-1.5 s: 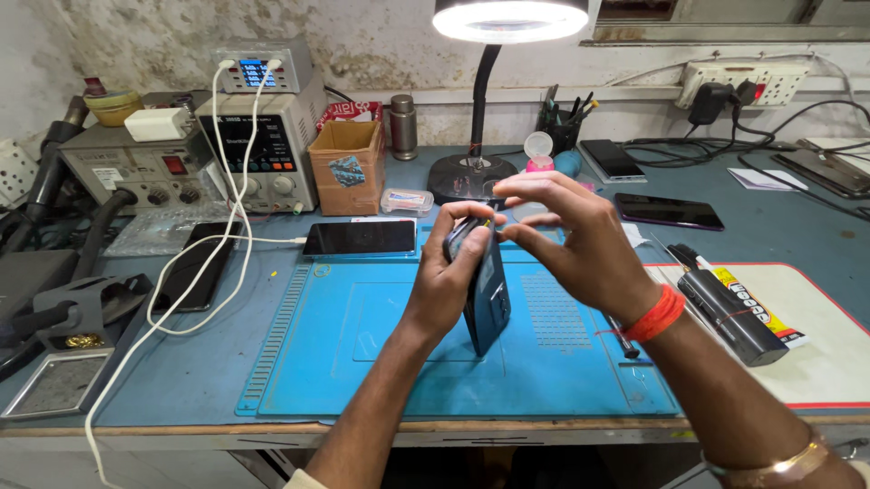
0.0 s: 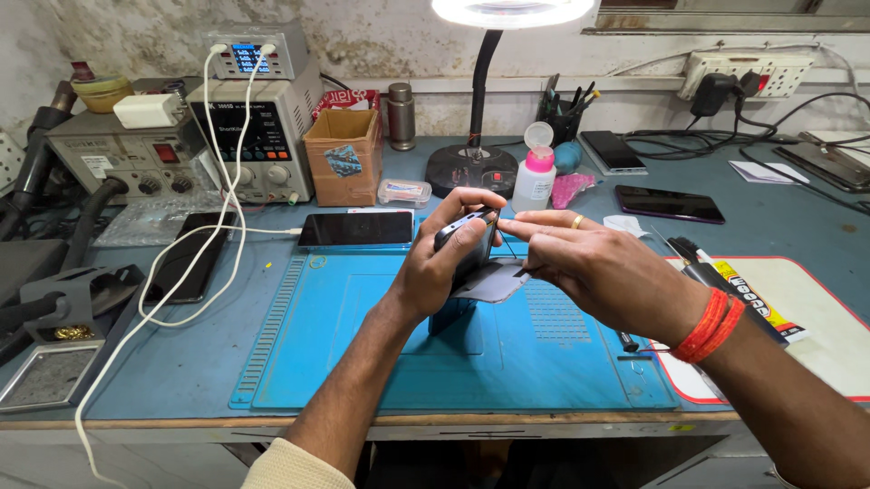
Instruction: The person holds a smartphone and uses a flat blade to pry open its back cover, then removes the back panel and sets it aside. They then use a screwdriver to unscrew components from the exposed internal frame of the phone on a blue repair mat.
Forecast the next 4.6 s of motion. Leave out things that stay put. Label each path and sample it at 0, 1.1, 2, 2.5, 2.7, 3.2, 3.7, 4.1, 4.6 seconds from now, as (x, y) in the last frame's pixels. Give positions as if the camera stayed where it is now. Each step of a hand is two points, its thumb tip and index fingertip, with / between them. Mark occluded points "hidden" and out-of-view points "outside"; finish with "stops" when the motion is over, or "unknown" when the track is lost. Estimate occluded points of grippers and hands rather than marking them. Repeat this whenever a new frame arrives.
smartphone body with exposed internal frame: (462, 265) (459, 267) (454, 259) (443, 265) stops
grey-blue phone back cover: (489, 281) (506, 317) (471, 282) (477, 247) (500, 248) (509, 245) stops
left hand: (482, 223)/(501, 209) (471, 215)/(492, 202) (464, 263)/(487, 260) (475, 250)/(451, 239) (480, 263)/(444, 237) (477, 287)/(446, 235) stops
right hand: (529, 279)/(529, 262) (557, 324)/(568, 314) (512, 237)/(513, 224) (470, 304)/(479, 295) (497, 290)/(500, 302) (508, 284)/(514, 302) (513, 282)/(519, 297) (517, 278)/(521, 290) (521, 273)/(526, 287)

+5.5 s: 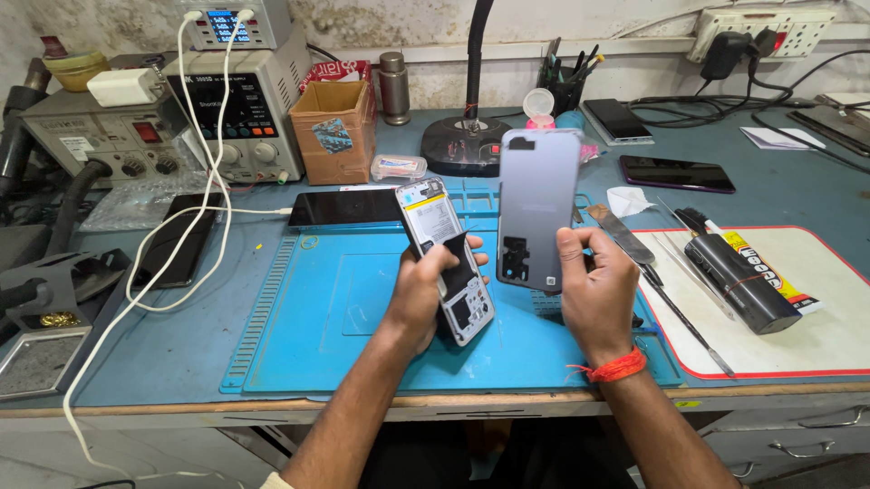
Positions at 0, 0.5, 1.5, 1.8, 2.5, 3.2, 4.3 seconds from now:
smartphone body with exposed internal frame: (444, 261) (436, 254) (436, 281) (448, 310) (450, 314) stops
grey-blue phone back cover: (537, 211) (571, 206) (586, 205) (572, 219) (576, 218) (571, 220) (567, 221)
left hand: (453, 255)/(479, 238) (434, 240)/(462, 213) (463, 244)/(467, 241) (485, 305)/(486, 274) (499, 368)/(502, 340) (506, 323)/(497, 318) (499, 298)/(517, 297)
right hand: (562, 229)/(561, 247) (613, 223)/(601, 236) (623, 225)/(613, 220) (611, 232)/(616, 212) (614, 231)/(618, 209) (610, 233)/(612, 210) (603, 233)/(605, 211)

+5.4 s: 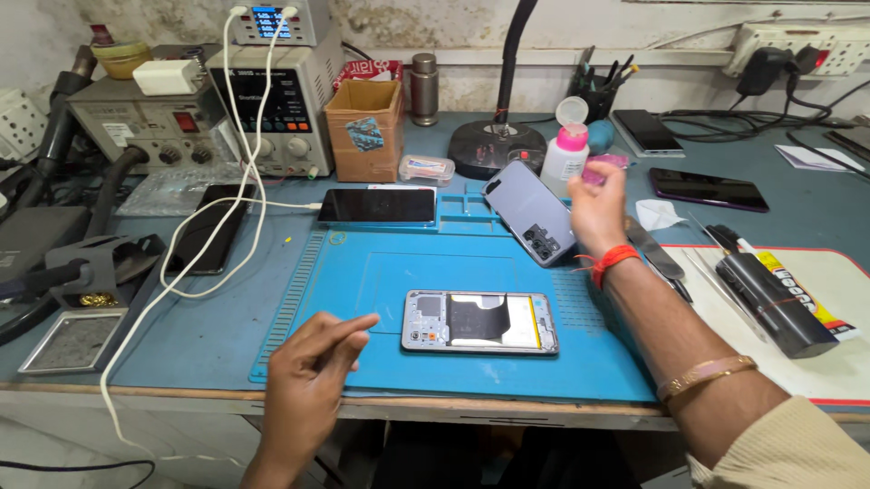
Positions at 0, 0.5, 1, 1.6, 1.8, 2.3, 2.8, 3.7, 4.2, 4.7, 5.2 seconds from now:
smartphone body with exposed internal frame: (480, 322) (480, 322) (480, 322) (478, 321) (486, 316) (512, 314) (531, 321) (528, 324) (529, 323) (539, 330) (541, 331)
black precision screwdriver: hidden hidden (641, 300) (675, 278) (679, 227) (690, 252) (680, 277) (642, 338) (639, 336) (594, 229) (527, 241)
right hand: (568, 173)/(585, 159) (595, 189)/(604, 166) (674, 200)/(671, 200) (669, 271)/(675, 289) (697, 242)/(683, 240) (688, 251)/(686, 246) (677, 267)/(694, 225) (605, 354)/(636, 375) (606, 346)/(636, 369) (590, 219)/(589, 232) (529, 228)/(532, 197)

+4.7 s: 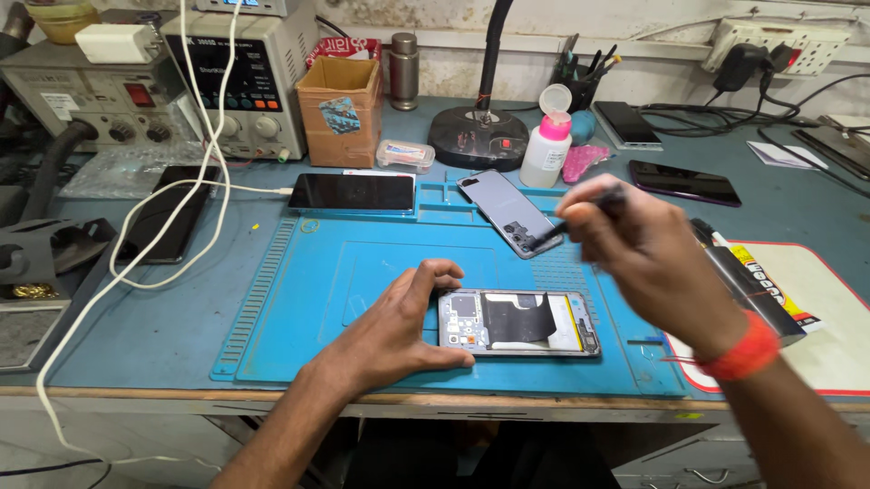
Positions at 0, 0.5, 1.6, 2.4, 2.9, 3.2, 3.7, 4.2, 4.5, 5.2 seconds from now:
black precision screwdriver: (578, 220) (509, 232) (497, 233) (486, 247) (488, 243) (494, 243) (495, 251) (500, 249) (497, 248) (493, 216)
left hand: (471, 368)/(455, 276) (476, 369)/(461, 263) (470, 367)/(458, 261) (468, 367)/(456, 259) (466, 364)/(456, 259) (463, 366)/(454, 259) (465, 332)/(452, 256) (442, 301)/(442, 270) (448, 303)/(445, 276) (434, 289)/(424, 291)
right hand: (573, 211)/(571, 223) (511, 218)/(515, 186) (487, 238)/(473, 186) (475, 253)/(474, 237) (479, 245)/(475, 227) (491, 245)/(493, 231) (494, 244)/(511, 238) (500, 249)/(495, 240) (508, 249)/(496, 240) (493, 221)/(494, 203)

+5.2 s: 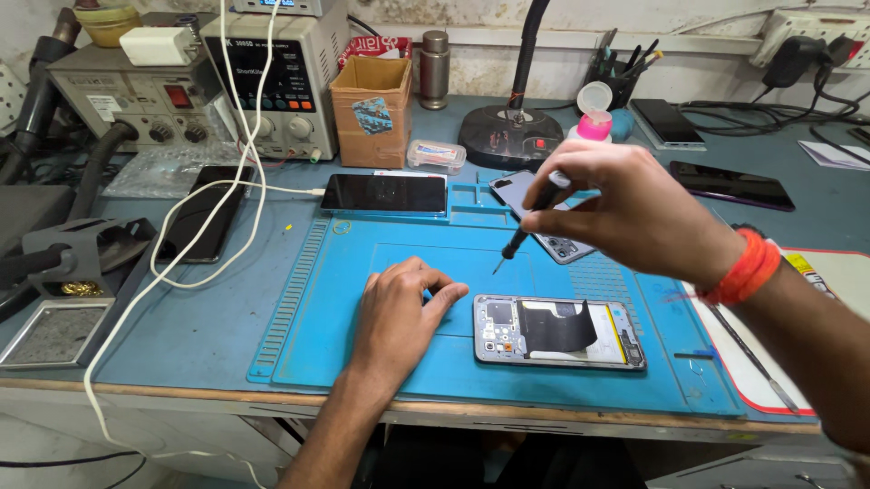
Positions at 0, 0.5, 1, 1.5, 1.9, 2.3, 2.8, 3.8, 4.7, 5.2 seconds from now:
black precision screwdriver: (530, 220) (590, 234) (749, 261) (728, 263) (719, 262) (709, 263) (707, 264) (703, 264) stops
left hand: (463, 292)/(451, 293) (502, 355)/(490, 272) (496, 387)/(497, 283) (500, 388)/(498, 274) (470, 309)/(465, 300) (465, 310)/(458, 307) (374, 253)/(383, 250) (343, 230)/(336, 227) (357, 230)/(345, 224) (309, 217)/(307, 219)
right hand: (528, 224)/(529, 205) (602, 227)/(617, 178) (763, 265)/(813, 245) (755, 263)/(806, 245) (748, 262)/(795, 242) (738, 257)/(783, 235) (735, 258)/(776, 236) (732, 256)/(772, 238) (731, 255)/(771, 229) (731, 256)/(771, 230)

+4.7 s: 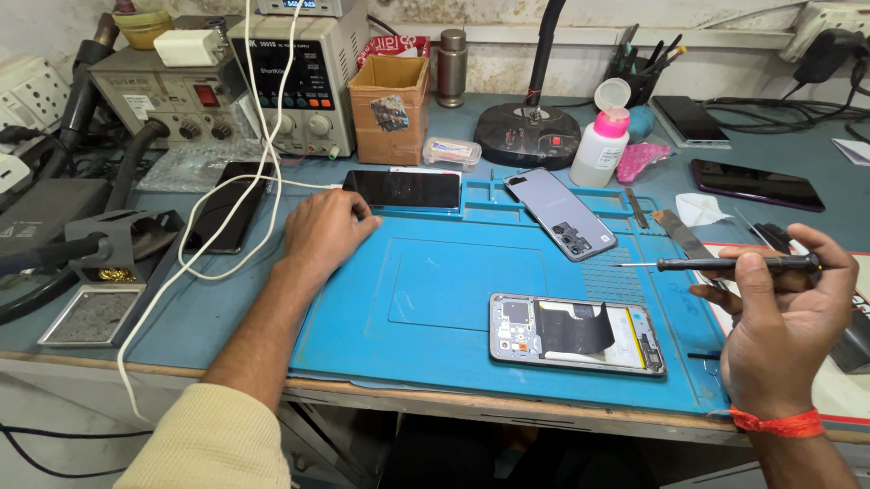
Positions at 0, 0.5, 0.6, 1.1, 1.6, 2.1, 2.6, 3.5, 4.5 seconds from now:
left hand: (373, 225)/(361, 219) (327, 213)/(325, 214) (311, 219)/(307, 219) (371, 225)/(356, 215) (370, 225)/(368, 219) (379, 223)/(361, 218) (379, 228)/(371, 225) (378, 232)/(376, 226) (437, 209)/(439, 200)

